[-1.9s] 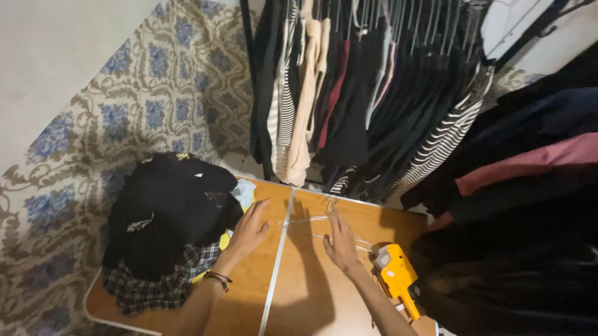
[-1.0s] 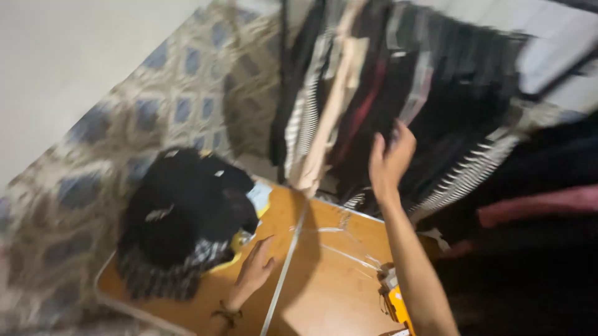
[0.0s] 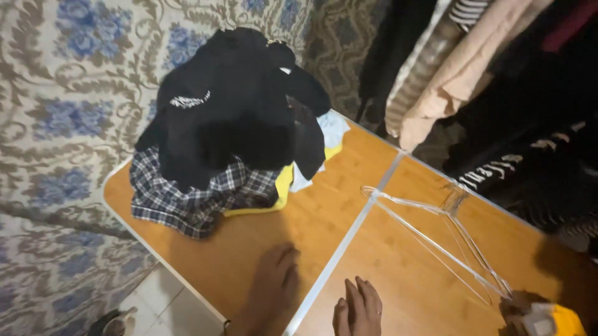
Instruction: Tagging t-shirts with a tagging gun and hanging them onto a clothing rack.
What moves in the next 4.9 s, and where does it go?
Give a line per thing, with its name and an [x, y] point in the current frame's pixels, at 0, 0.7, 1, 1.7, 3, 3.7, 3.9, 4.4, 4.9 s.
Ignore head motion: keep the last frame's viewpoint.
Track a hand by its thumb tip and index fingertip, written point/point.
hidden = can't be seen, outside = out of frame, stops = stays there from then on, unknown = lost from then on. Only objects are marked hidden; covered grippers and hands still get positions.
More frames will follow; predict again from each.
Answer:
black t-shirt with white graphic print: [201, 112] [201, 112] [201, 112] [201, 112] [230, 157] [295, 275] [312, 282] [410, 319] [354, 308]
left hand: [294, 267]/[295, 252] [293, 266]/[294, 255] [290, 266]/[291, 255] [292, 269]/[293, 258] [301, 187]/[301, 181] [289, 286]/[293, 260] [281, 270]/[286, 257] [292, 260]/[297, 243] [295, 265]/[301, 238]
right hand: [345, 300]/[350, 284] [337, 287]/[340, 276] [336, 286]/[343, 272] [335, 286]/[340, 274] [335, 284]/[341, 273] [343, 295]/[344, 288] [359, 293]/[363, 289] [500, 331]/[499, 321] outside/[430, 316]

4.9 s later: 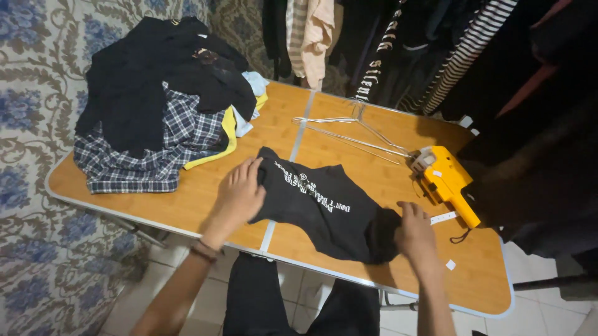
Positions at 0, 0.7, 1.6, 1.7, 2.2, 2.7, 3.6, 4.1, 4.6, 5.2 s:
black t-shirt with white graphic print: [325, 210] [327, 203] [345, 221] [342, 231] [331, 239] [322, 307] [322, 230] [321, 205] [318, 219] [318, 220]
left hand: [261, 187]/[259, 160] [269, 162]/[268, 156] [277, 162]/[282, 154] [286, 197]/[292, 180] [299, 237]/[300, 208] [281, 287]/[288, 285] [254, 152]/[258, 140] [273, 108]/[267, 103] [285, 156]/[291, 143] [319, 183]/[321, 169]
right hand: [400, 231]/[398, 205] [405, 189]/[402, 187] [426, 195]/[435, 185] [396, 227]/[408, 204] [359, 268]/[368, 232] [370, 308]/[361, 293] [427, 182]/[430, 174] [394, 152]/[399, 148] [379, 175]/[385, 179] [358, 184]/[365, 170]

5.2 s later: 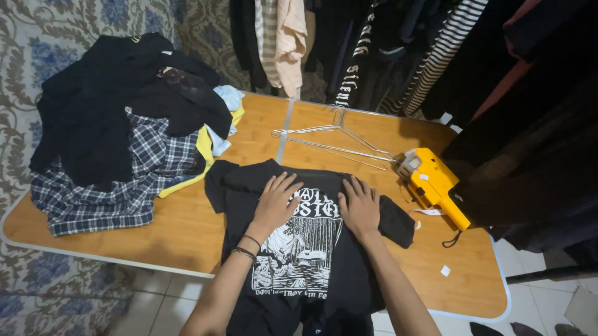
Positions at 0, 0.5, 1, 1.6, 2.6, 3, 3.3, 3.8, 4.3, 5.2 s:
yellow tagging gun: [430, 181] [430, 181] [430, 181] [430, 181] [430, 181] [430, 181] [430, 181] [430, 181] [426, 178] [386, 181]
left hand: [299, 198]/[301, 183] [303, 206]/[303, 203] [307, 203]/[299, 181] [306, 200]/[300, 178] [305, 201]/[304, 180] [306, 198]/[302, 180] stops
right hand: [341, 195]/[347, 180] [331, 200]/[334, 191] [324, 202]/[331, 183] [327, 199]/[340, 179] [329, 198]/[338, 185] [333, 197]/[339, 185] [336, 197]/[339, 188] [397, 196]/[407, 179] [430, 207]/[450, 194] [408, 211]/[411, 199]

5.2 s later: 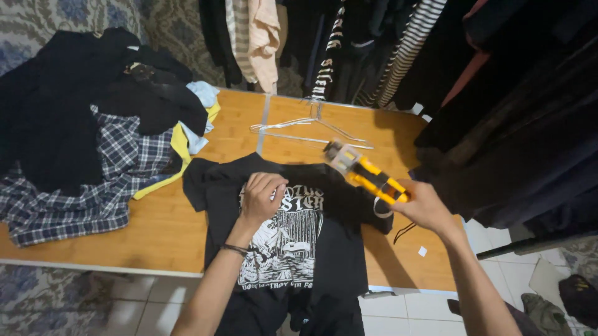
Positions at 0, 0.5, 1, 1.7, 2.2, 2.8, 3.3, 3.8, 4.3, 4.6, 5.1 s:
yellow tagging gun: [366, 175] [326, 213] stops
left hand: [283, 186]/[283, 182] [286, 204]/[283, 198] [284, 207]/[283, 206] [281, 207]/[280, 208] [281, 206]/[280, 209] [283, 206]/[280, 210] [289, 210]/[283, 209] [279, 207]/[280, 207] [283, 207]/[281, 206] stops
right hand: [389, 202]/[391, 191] [352, 234]/[353, 224] [351, 230]/[352, 217] stops

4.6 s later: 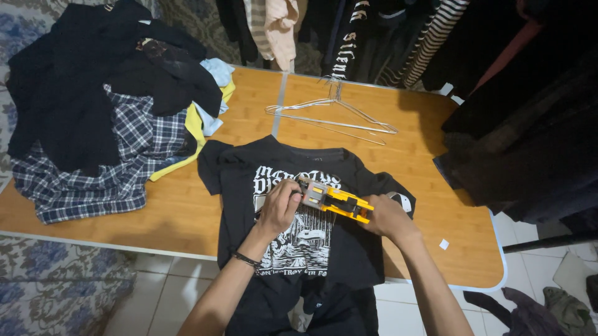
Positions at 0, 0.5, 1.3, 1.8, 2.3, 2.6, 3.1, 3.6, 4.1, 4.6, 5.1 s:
yellow tagging gun: [337, 201] [338, 201] [338, 202] [337, 201] [337, 200] [338, 200] [338, 203] [452, 179] [472, 176] [426, 192] [386, 202]
left hand: [298, 193]/[297, 191] [300, 194]/[297, 192] [302, 195]/[298, 193] [300, 196]/[296, 191] [298, 193]/[296, 194] [300, 195]/[296, 195] [286, 186]/[288, 181] [310, 193]/[305, 177] [312, 148]/[311, 140] [316, 136]/[313, 130] [315, 155]/[319, 152]
right hand: [364, 220]/[368, 207] [365, 221]/[369, 207] [364, 220]/[368, 206] [362, 220]/[366, 208] [364, 220]/[369, 207] [364, 220]/[368, 210] [366, 221]/[368, 211] [415, 222]/[421, 212] [422, 223]/[423, 214] [416, 230]/[415, 218] [393, 231]/[397, 217]

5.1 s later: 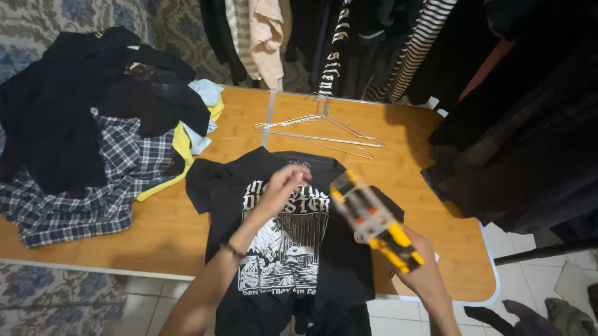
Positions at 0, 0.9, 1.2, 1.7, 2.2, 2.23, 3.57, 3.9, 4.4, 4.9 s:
yellow tagging gun: [374, 221] [324, 216] [324, 218] [329, 223] [344, 218] [351, 216] [421, 179] stops
left hand: [302, 175]/[307, 172] [279, 199]/[292, 202] [280, 199]/[290, 202] [289, 205]/[296, 201] [283, 200]/[291, 195] [283, 200]/[290, 194] [285, 203]/[289, 192] [282, 201]/[289, 193] stops
right hand: [382, 251]/[386, 236] [344, 238]/[346, 226] [345, 237]/[347, 223] [356, 237]/[357, 224] [377, 239]/[375, 220] [382, 237]/[381, 218] [430, 204]/[445, 197] [434, 200]/[448, 193] [422, 199]/[451, 189] [418, 200]/[439, 184]

